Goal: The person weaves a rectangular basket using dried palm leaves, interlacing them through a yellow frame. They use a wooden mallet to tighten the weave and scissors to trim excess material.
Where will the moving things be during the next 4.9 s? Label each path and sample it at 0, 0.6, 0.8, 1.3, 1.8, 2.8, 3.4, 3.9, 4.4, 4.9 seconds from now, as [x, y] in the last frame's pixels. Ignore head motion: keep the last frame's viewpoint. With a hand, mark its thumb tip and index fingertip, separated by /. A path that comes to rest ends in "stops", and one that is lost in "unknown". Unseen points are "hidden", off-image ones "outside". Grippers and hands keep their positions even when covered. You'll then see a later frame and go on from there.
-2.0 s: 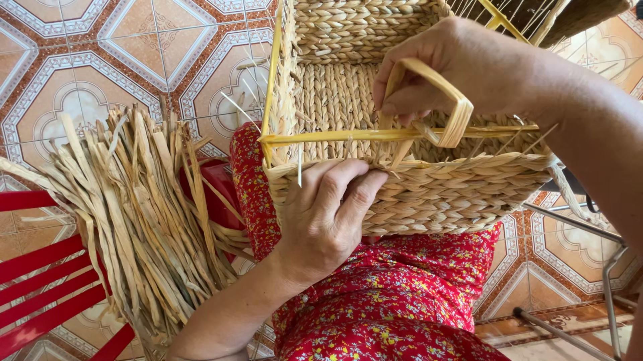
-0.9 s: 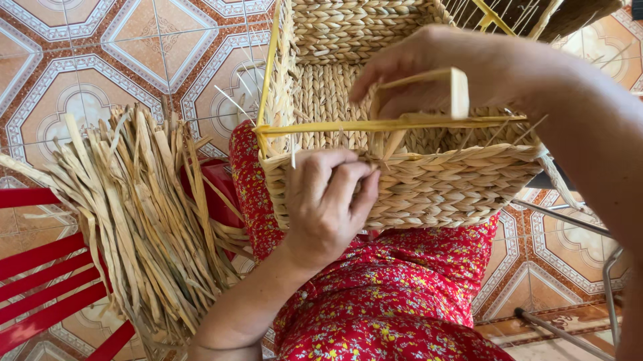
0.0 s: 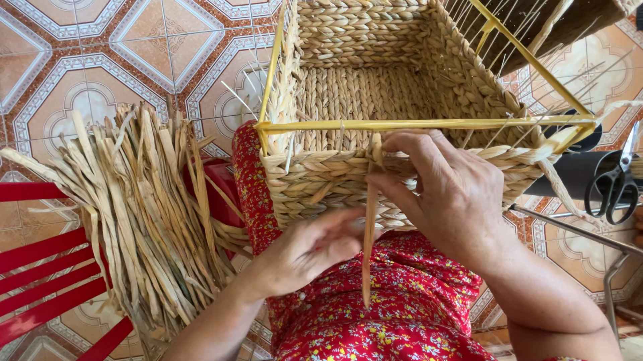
dried palm leaf weaving strip: [371, 216] [343, 219] [343, 229] [382, 257] [462, 128] [363, 266] [456, 88] [462, 67] [459, 59] [438, 37]
left hand: [355, 250]/[370, 221] [332, 249]/[333, 253] [334, 260]/[334, 263] [355, 248]/[354, 233] [370, 155]/[379, 145] [370, 151]/[362, 146] [372, 149]/[362, 144] [362, 171]/[370, 162] [356, 171]/[372, 157] [364, 171]/[370, 163]
right hand: [372, 178]/[394, 141] [388, 160]/[396, 155] [389, 162]/[398, 159] [365, 243]/[359, 230] [509, 107]/[480, 98] [415, 180]/[412, 164] [473, 65]/[460, 37] [425, 49]/[418, 43] [380, 111]/[380, 100] [373, 130]/[372, 125]

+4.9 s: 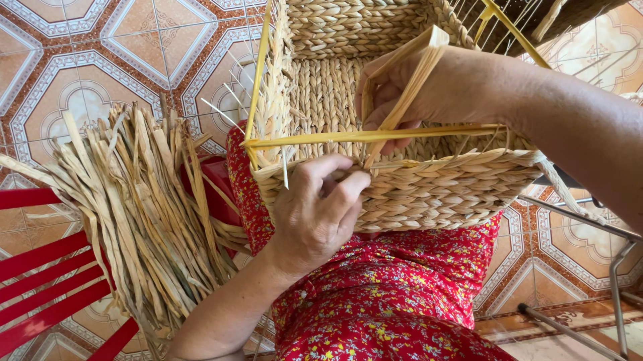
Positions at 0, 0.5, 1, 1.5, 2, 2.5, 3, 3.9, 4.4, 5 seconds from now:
dried palm leaf weaving strip: [435, 38] [428, 34] [435, 51] [421, 261] [370, 281] [443, 263] [436, 62] [398, 219] [413, 91] [404, 58]
left hand: [361, 179]/[366, 173] [379, 209]/[380, 205] [355, 178]/[373, 152] [349, 177]/[374, 153] [355, 181]/[370, 156] [358, 172]/[376, 156] [378, 164]/[364, 160] [373, 160]/[362, 155] [367, 160]/[357, 162] [368, 158]/[357, 162]
right hand: [370, 137]/[369, 130] [402, 90]/[378, 62] [385, 199]/[385, 176] [469, 324]/[464, 318] [365, 266]/[357, 253] [440, 285]/[433, 266] outside/[507, 16] [411, 171]/[393, 152] [456, 73]/[415, 52] [446, 2]/[458, 8]

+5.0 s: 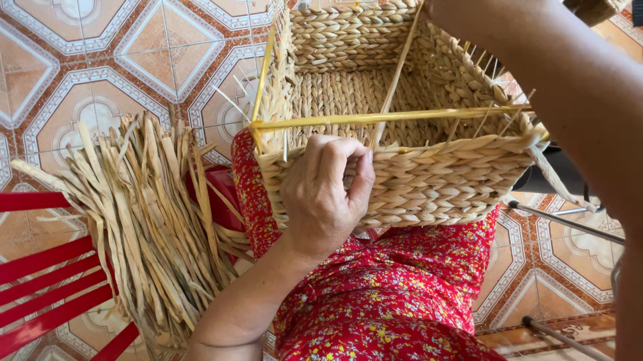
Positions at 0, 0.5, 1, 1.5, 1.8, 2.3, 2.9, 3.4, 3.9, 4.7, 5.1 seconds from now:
dried palm leaf weaving strip: [400, 65] [403, 67] [393, 97] [371, 67] [378, 76] [417, 253] [398, 247] [391, 260] [421, 71] [427, 198] [356, 124]
left hand: [366, 154]/[356, 157] [368, 181]/[380, 164] [371, 182]/[383, 168] [360, 170]/[369, 148] [356, 169]/[368, 148] [355, 172]/[365, 149] [358, 165]/[368, 148] [358, 171]/[372, 150] [368, 169]/[380, 153] [376, 167]/[355, 166] [358, 175]/[345, 171]
right hand: [438, 13]/[449, 19] [393, 96]/[380, 94] [375, 130]/[362, 124] [415, 62]/[391, 18] [408, 186]/[409, 158] [476, 315]/[444, 300] [399, 210]/[379, 198] [380, 255]/[373, 243] [406, 80]/[406, 72] [362, 146]/[361, 146] [362, 96]/[371, 106]

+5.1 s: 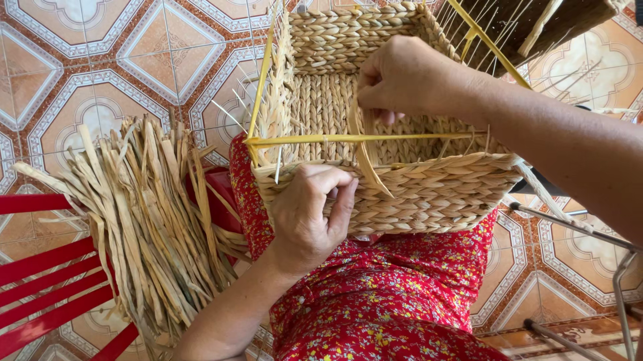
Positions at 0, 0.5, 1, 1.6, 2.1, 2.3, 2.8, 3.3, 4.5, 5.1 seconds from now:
dried palm leaf weaving strip: [357, 125] [379, 72] [373, 64] [383, 63] [383, 64] [389, 55] [383, 76] [378, 80] [386, 194] [403, 256]
left hand: [357, 178]/[343, 174] [362, 186]/[358, 179] [362, 188]/[382, 168] [373, 184]/[383, 165] [372, 185]/[382, 168] [373, 184]/[384, 166] [373, 189]/[384, 171] [382, 179]/[370, 166] [369, 169]/[367, 153] [364, 170]/[370, 150]
right hand: [363, 97]/[372, 107] [378, 67]/[380, 49] [379, 45]/[375, 38] [375, 76]/[365, 82] [378, 113]/[374, 120] [381, 109]/[369, 110] [381, 160]/[366, 155] [385, 163]/[375, 163] [426, 266]/[414, 249] [400, 223]/[387, 205]

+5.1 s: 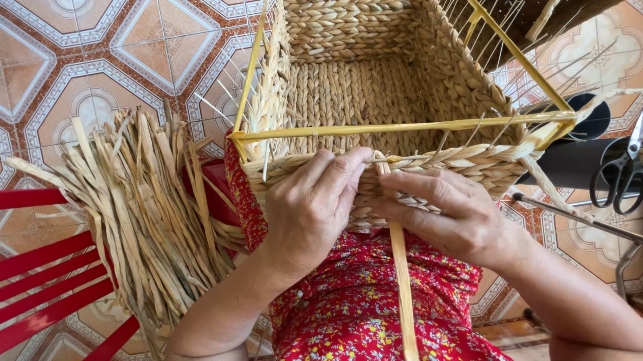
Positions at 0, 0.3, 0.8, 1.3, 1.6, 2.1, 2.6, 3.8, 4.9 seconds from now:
woven basket with yellow frame: [374, 113] [375, 113] [373, 112] [376, 102] [374, 103] [372, 101] [374, 103] [375, 99] [376, 97]
dried palm leaf weaving strip: [400, 256] [463, 247] [419, 107] [387, 159] [371, 95] [401, 59] [390, 61] [383, 156] [522, 105]
left hand: [360, 168]/[366, 147] [354, 166]/[373, 152] [362, 169]/[376, 142] [370, 164]/[369, 142] [372, 168]/[369, 152] [364, 179]/[378, 159] [367, 176]/[379, 154] [411, 203]/[411, 202] [360, 160]/[390, 148]
right hand: [398, 222]/[384, 205] [427, 217]/[422, 202] [408, 88]/[375, 62] [379, 127]/[374, 133] [386, 89]/[398, 98] outside/[416, 0] [378, 75]/[368, 81] [382, 100]/[376, 87] [562, 80]/[562, 93]

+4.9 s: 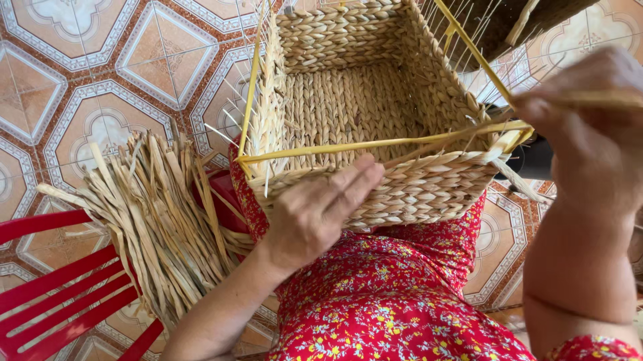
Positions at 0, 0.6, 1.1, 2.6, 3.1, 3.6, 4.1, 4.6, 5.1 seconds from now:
dried palm leaf weaving strip: [492, 122] [440, 158] [372, 117] [379, 99] [378, 96] [369, 107] [365, 107] [378, 113] [374, 108]
left hand: [351, 177]/[376, 166] [361, 174]/[365, 158] [366, 173]/[362, 164] [364, 183]/[382, 171] [363, 184]/[382, 171] [369, 185]/[382, 175] [372, 172]/[367, 158] [371, 169]/[378, 151] [371, 167]/[370, 152]
right hand: [524, 100]/[526, 111] [399, 158]/[372, 149] [385, 106]/[415, 113] [385, 90]/[371, 89] [368, 115]/[366, 120] [365, 127]/[363, 131] [369, 131]/[366, 125] [408, 103]/[407, 70] [403, 184]/[388, 169]

